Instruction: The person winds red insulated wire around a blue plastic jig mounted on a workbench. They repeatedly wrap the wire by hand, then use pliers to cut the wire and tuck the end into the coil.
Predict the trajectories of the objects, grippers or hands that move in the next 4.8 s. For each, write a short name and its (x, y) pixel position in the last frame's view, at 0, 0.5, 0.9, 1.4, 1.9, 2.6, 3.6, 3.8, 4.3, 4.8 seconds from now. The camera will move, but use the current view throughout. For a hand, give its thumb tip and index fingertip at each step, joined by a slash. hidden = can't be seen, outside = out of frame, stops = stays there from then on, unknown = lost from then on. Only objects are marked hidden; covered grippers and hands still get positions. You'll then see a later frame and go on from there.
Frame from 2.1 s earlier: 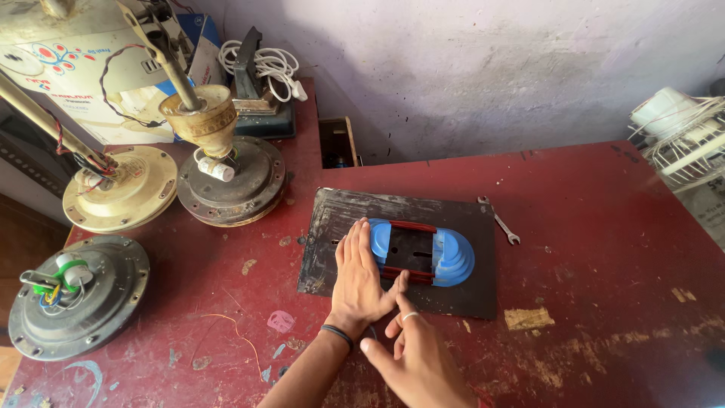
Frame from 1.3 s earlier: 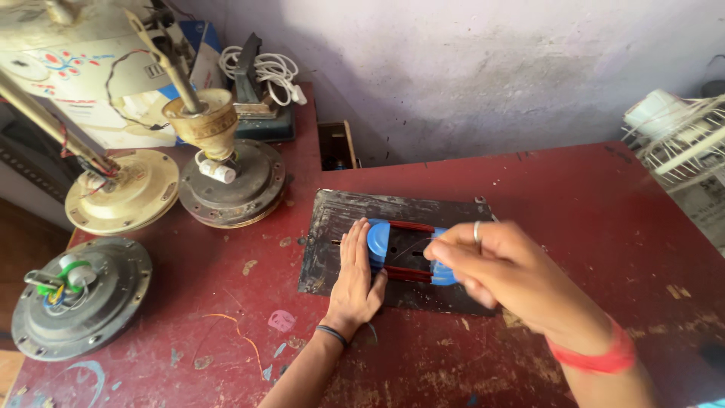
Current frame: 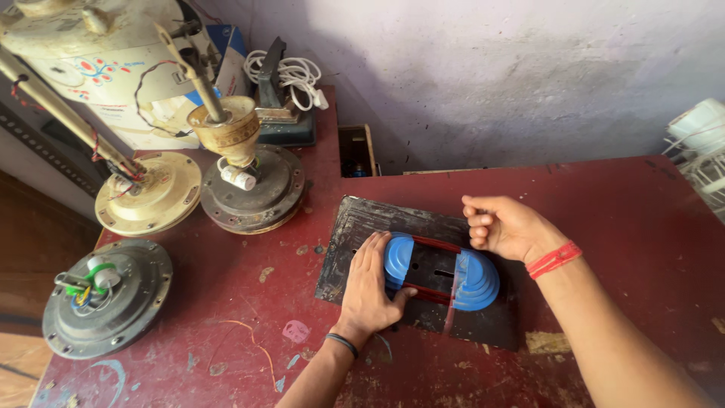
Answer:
blue winding jig on black base board: (434, 270) (434, 262) (435, 260) (434, 258) (432, 258) (434, 255) (431, 253) stops
red insulated winding wire: (466, 209) (474, 213) (468, 223) (462, 210) (486, 235) (426, 303) (371, 373) (381, 358) (473, 234) (442, 196)
left hand: (411, 291)/(386, 234) (413, 291)/(382, 235) (409, 292)/(386, 233) (402, 291)/(383, 232) (404, 291)/(385, 235) (414, 305)/(389, 238) (426, 302)/(387, 237) (395, 290)/(387, 238) (380, 276)/(383, 239) (376, 263)/(380, 250)
right hand: (467, 199)/(474, 208) (475, 212)/(474, 217) (471, 223)/(475, 223) (465, 209)/(472, 209) (490, 234)/(495, 239) (422, 304)/(450, 284) (368, 384)/(383, 355) (385, 366)/(384, 357) (483, 239)/(474, 249) (444, 197)/(448, 191)

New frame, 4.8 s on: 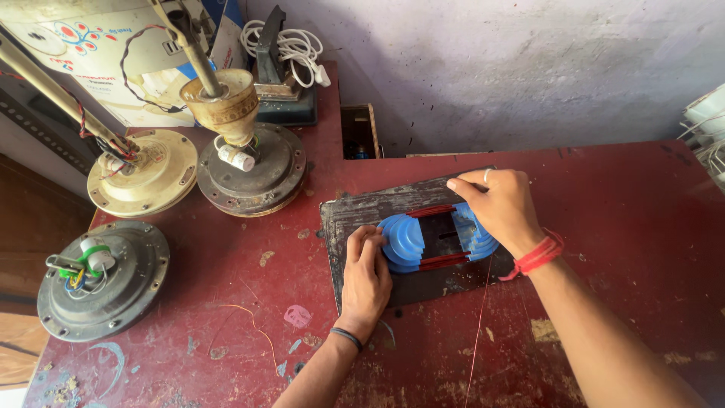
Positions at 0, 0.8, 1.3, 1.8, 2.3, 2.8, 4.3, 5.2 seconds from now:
red insulated winding wire: (450, 182) (435, 192) (451, 201) (468, 202) (490, 212) (502, 241) (487, 378) (471, 250)
left hand: (379, 250)/(383, 238) (379, 252)/(382, 225) (419, 267)/(383, 218) stops
right hand: (453, 183)/(456, 177) (435, 195)/(448, 191) (458, 201)/(467, 204) (471, 198)/(476, 196) (492, 206)/(497, 205) (503, 245)/(504, 244) (507, 398)/(487, 379) (482, 248)/(484, 250)

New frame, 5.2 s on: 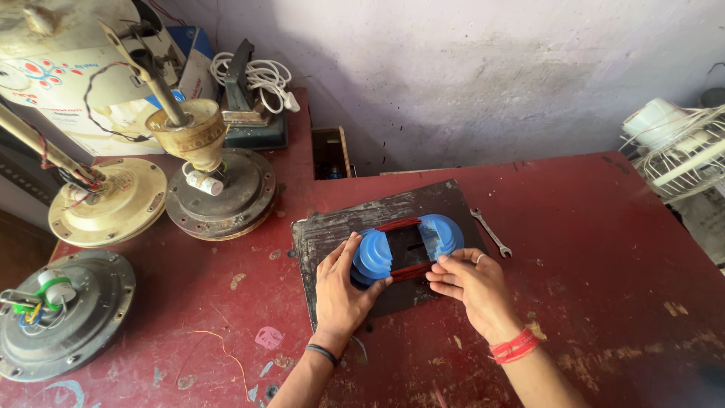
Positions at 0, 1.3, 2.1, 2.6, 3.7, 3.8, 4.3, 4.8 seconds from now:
red insulated winding wire: (438, 262) (430, 286) (396, 359) (481, 178) (443, 156) (446, 161) (488, 221) (485, 260)
left hand: (387, 282)/(356, 235) (392, 284)/(352, 232) (363, 285)/(359, 243) (348, 269)/(350, 240) (341, 260)/(341, 245) (339, 258)/(341, 247) (345, 260)/(347, 248) (372, 286)/(348, 238)
right hand: (448, 259)/(451, 260) (430, 289)/(436, 277) (400, 363)/(398, 388) (499, 180)/(495, 171) (445, 154)/(455, 154) (448, 160)/(458, 159) (491, 219)/(496, 221) (488, 259)/(492, 265)

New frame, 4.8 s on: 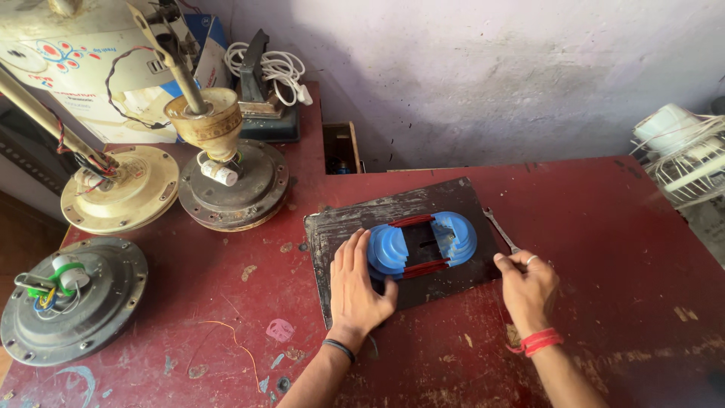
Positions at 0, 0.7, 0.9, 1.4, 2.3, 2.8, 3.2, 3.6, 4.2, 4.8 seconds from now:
red insulated winding wire: (497, 257) (409, 305) (358, 335) (493, 289) (449, 147) (469, 183) (485, 235) (425, 297) (460, 273) (417, 160)
left hand: (387, 279)/(364, 230) (401, 288)/(377, 230) (422, 296)/(375, 232) (386, 280)/(379, 237) (369, 260)/(374, 242) (372, 261)/(371, 235) (398, 276)/(377, 227) (417, 293)/(379, 229) (393, 274)/(381, 231) (370, 254)/(372, 237)
right hand: (500, 256)/(504, 263) (405, 310)/(408, 297) (357, 336)/(367, 345) (536, 270)/(499, 285) (456, 149)/(464, 145) (476, 187)/(486, 186) (490, 237)/(491, 236) (424, 310)/(428, 296) (487, 270)/(459, 278) (424, 163)/(431, 158)

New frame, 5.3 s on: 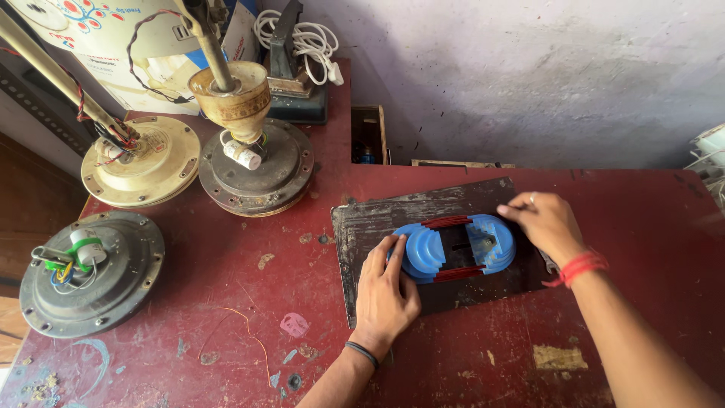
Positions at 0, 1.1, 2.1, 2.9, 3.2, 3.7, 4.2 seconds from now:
red insulated winding wire: (500, 209) (384, 366) (493, 130) (527, 252) (491, 335) (464, 210) (485, 180)
left hand: (402, 278)/(401, 238) (443, 297)/(403, 237) (402, 277)/(397, 240) (423, 287)/(395, 234) stops
right hand: (501, 209)/(509, 210) (382, 369)/(387, 352) (499, 128)/(501, 123) (696, 274)/(710, 288) (621, 302)/(622, 315) (466, 228)/(464, 197) (490, 180)/(493, 180)

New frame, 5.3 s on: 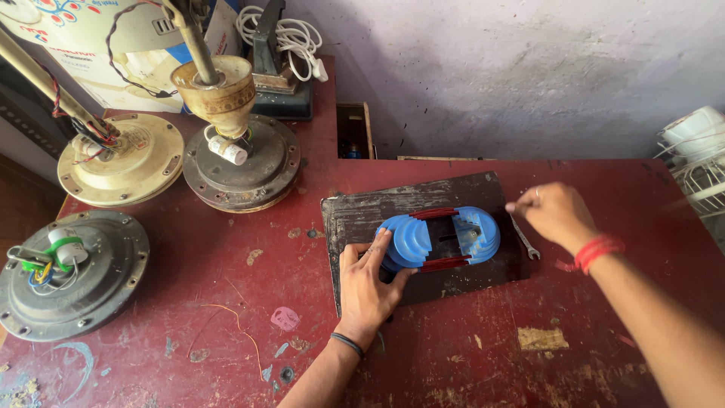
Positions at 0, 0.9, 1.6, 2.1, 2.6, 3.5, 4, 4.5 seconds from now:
red insulated winding wire: (509, 207) (375, 335) (437, 249) (465, 164) (479, 189) (375, 349) (460, 182) (448, 193)
left hand: (412, 272)/(386, 229) (404, 271)/(395, 225) (382, 261)/(387, 234) (380, 248)/(382, 235) (398, 268)/(380, 229) (413, 274)/(393, 227) (381, 256)/(384, 228) (379, 245)/(382, 235)
right hand: (507, 207)/(518, 208) (381, 335)/(394, 345) (472, 241)/(453, 255) (470, 162)/(478, 158) (482, 187)/(492, 183) (374, 362)/(388, 331) (469, 180)/(468, 174) (451, 193)/(471, 191)

